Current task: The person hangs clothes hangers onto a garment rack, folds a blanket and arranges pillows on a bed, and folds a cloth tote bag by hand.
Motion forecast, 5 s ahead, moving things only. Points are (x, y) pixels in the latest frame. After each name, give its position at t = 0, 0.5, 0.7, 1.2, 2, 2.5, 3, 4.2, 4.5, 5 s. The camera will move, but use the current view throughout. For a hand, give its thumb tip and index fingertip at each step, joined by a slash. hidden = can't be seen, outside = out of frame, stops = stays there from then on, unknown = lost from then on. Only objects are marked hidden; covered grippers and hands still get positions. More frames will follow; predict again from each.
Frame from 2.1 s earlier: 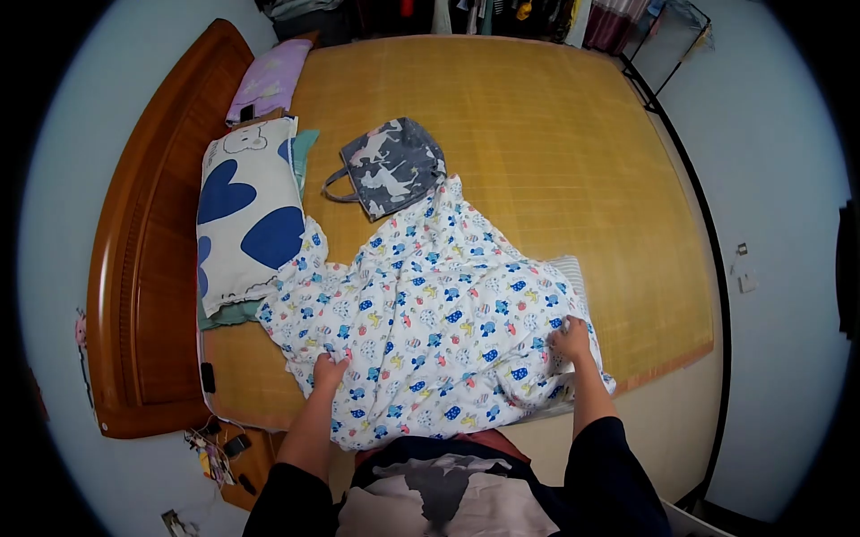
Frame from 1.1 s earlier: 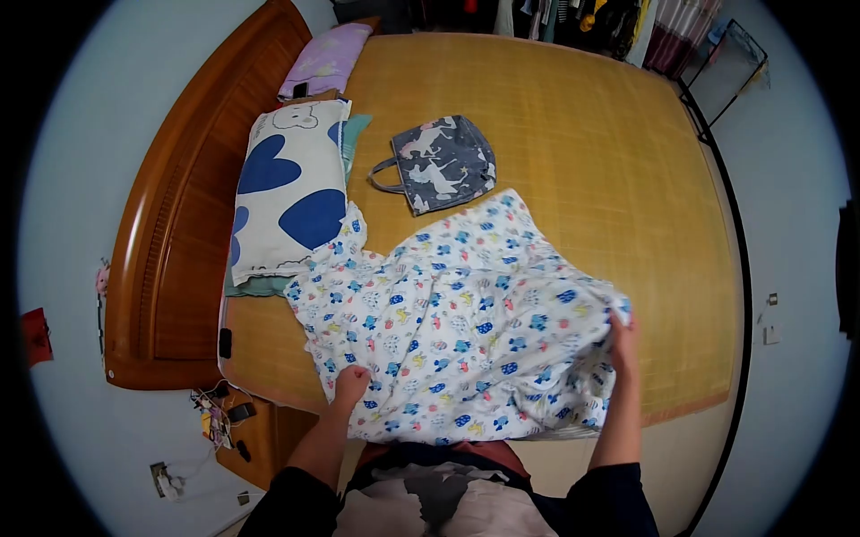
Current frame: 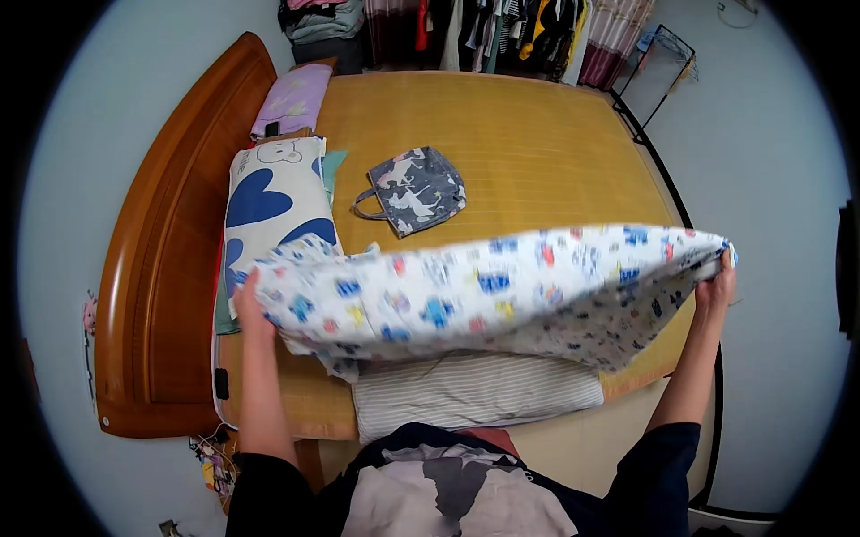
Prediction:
white blanket with blue cartoon print: (484, 293) (441, 322) (428, 351) (441, 356) (463, 337) (454, 342) (442, 333) (455, 349) (467, 328) (454, 312)
left hand: (256, 270)/(258, 265) (214, 321)/(210, 309) (281, 390)/(271, 377) (313, 426)/(302, 418) (377, 374)/(372, 365) (382, 330)/(374, 315) (391, 314)/(384, 298) (404, 309)/(401, 295) (399, 252)/(400, 252) (318, 203)/(339, 202)
right hand: (726, 248)/(719, 238) (709, 321)/(702, 297) (652, 371)/(647, 363) (594, 380)/(602, 373) (581, 272)/(583, 275) (587, 328)/(595, 315) (499, 380)/(496, 363) (492, 413)/(489, 409) (582, 366)/(567, 355) (598, 339)/(595, 322)

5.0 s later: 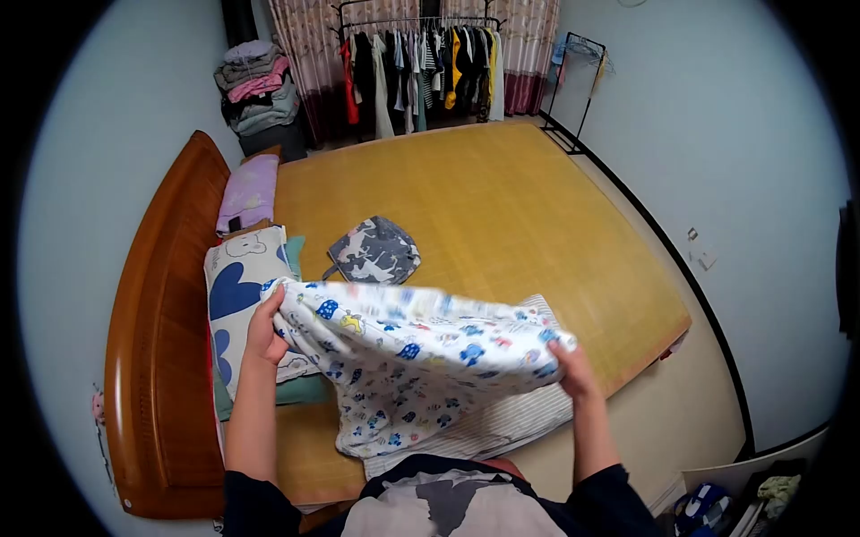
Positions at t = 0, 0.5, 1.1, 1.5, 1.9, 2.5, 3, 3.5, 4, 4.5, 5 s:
white blanket with blue cartoon print: (410, 352) (385, 303) (399, 273) (438, 389) (440, 377) (442, 311) (449, 401) (446, 378) (443, 381) (444, 378) (421, 379)
left hand: (282, 285)/(299, 282) (229, 229)/(243, 224) (208, 325)/(209, 285) (358, 483)/(359, 466) (347, 406)/(346, 397) (237, 376)/(228, 337) (329, 470)/(325, 453) (344, 374)/(329, 357) (365, 427)/(360, 426) (366, 417)/(362, 414) (291, 411)/(292, 399)
right hand: (551, 343)/(547, 330) (530, 201)/(524, 200) (601, 225)/(584, 224) (554, 434)/(554, 436) (544, 377)/(544, 375) (674, 313)/(676, 285) (605, 426)/(594, 414) (542, 357)/(552, 337) (542, 394)/(540, 397) (528, 386)/(529, 385) (532, 320)/(520, 309)

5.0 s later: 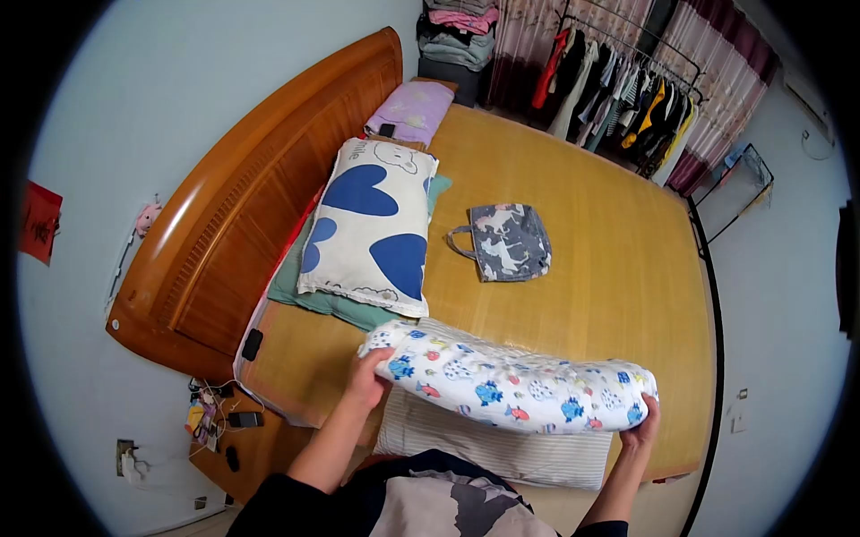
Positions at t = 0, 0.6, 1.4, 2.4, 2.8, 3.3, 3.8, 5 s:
white blanket with blue cartoon print: (508, 383) (346, 198) (373, 218) (377, 210) stops
gray unicorn-print tote bag: (509, 242) (509, 242) (509, 242) (509, 242) (520, 232) (602, 334) (627, 407) (599, 419)
gray striped pillow: (490, 447) (490, 447) (490, 447) (490, 447) (490, 447) (490, 447) (500, 398) (405, 305)
left hand: (389, 352)/(393, 338) (257, 311)/(255, 291) (379, 281)/(362, 263) (370, 282)/(360, 254) (372, 282)/(361, 254) (404, 378)/(383, 359) (438, 379)/(432, 376) (306, 296)/(313, 296)
right hand: (641, 393)/(633, 378) (534, 124)/(525, 124) (523, 356)/(521, 357) (494, 289)/(499, 280) (535, 281)/(548, 261) (622, 361)/(641, 346) (659, 414)/(678, 404) (586, 472)/(589, 471)

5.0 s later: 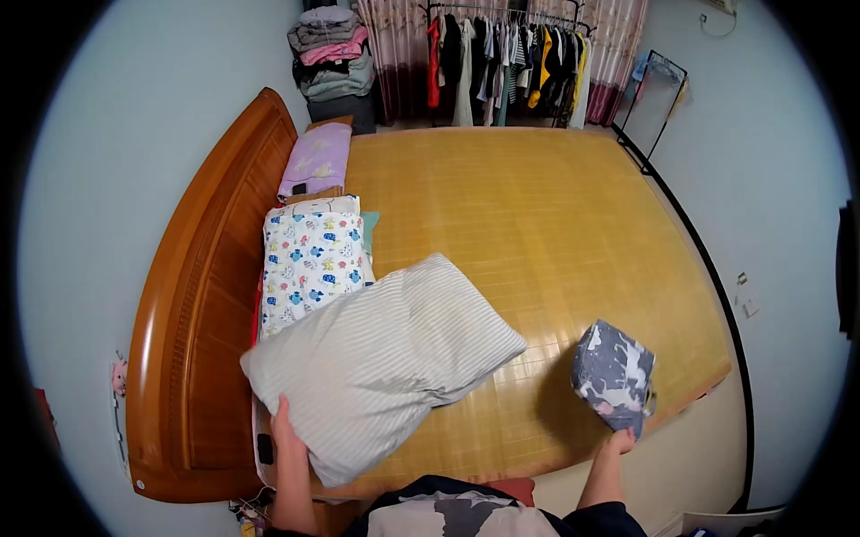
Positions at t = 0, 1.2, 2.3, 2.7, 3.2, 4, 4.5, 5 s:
gray unicorn-print tote bag: (614, 376) (556, 377) (556, 392) (550, 393) (545, 391) (579, 408) (643, 390) (659, 375)
gray striped pillow: (376, 362) (326, 341) (325, 286) stops
left hand: (282, 394)/(290, 389) (213, 461)/(216, 434) (327, 415)/(337, 413) (385, 441)/(387, 439) (405, 450)/(409, 448) (515, 463)/(518, 454) (645, 435)/(643, 413) (652, 425)/(647, 415)
right hand: (624, 430)/(627, 427) (420, 240)/(416, 226) (545, 437)/(544, 437) (566, 451)/(578, 448) (559, 455)/(558, 455) (612, 408)/(614, 404) (637, 400)/(636, 389) (669, 396)/(669, 377)

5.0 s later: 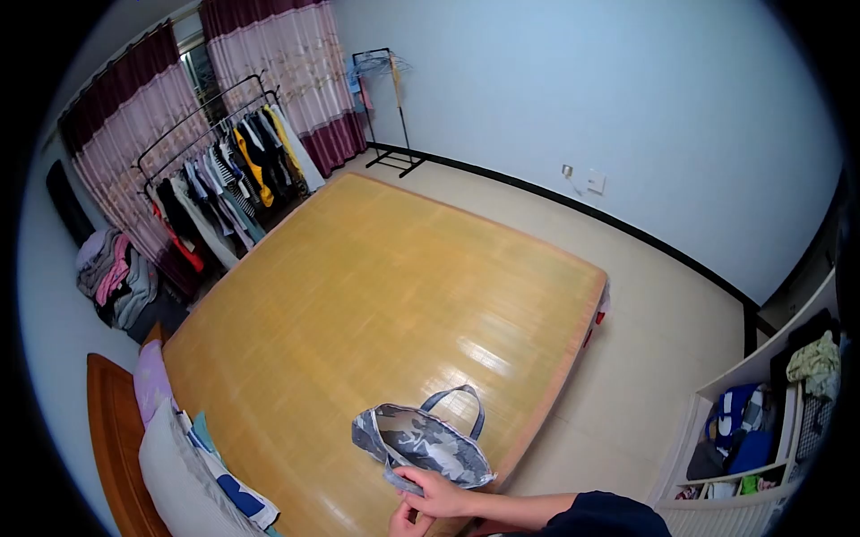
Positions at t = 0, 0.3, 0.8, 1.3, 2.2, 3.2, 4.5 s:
gray unicorn-print tote bag: (423, 444) (444, 469) (485, 479) (620, 411) (661, 269) (633, 184) (546, 118)
left hand: (431, 510)/(427, 498) (436, 511)/(438, 501) (486, 517)/(491, 513) (657, 436)/(655, 438) (680, 242)/(680, 242) (645, 156)/(645, 159) (554, 96)/(556, 102)
right hand: (403, 494)/(393, 472) (422, 496)/(418, 475) (511, 493)/(514, 472) (632, 417)/(656, 395) (691, 257)/(688, 256) (663, 178)/(655, 173) (554, 100)/(549, 101)

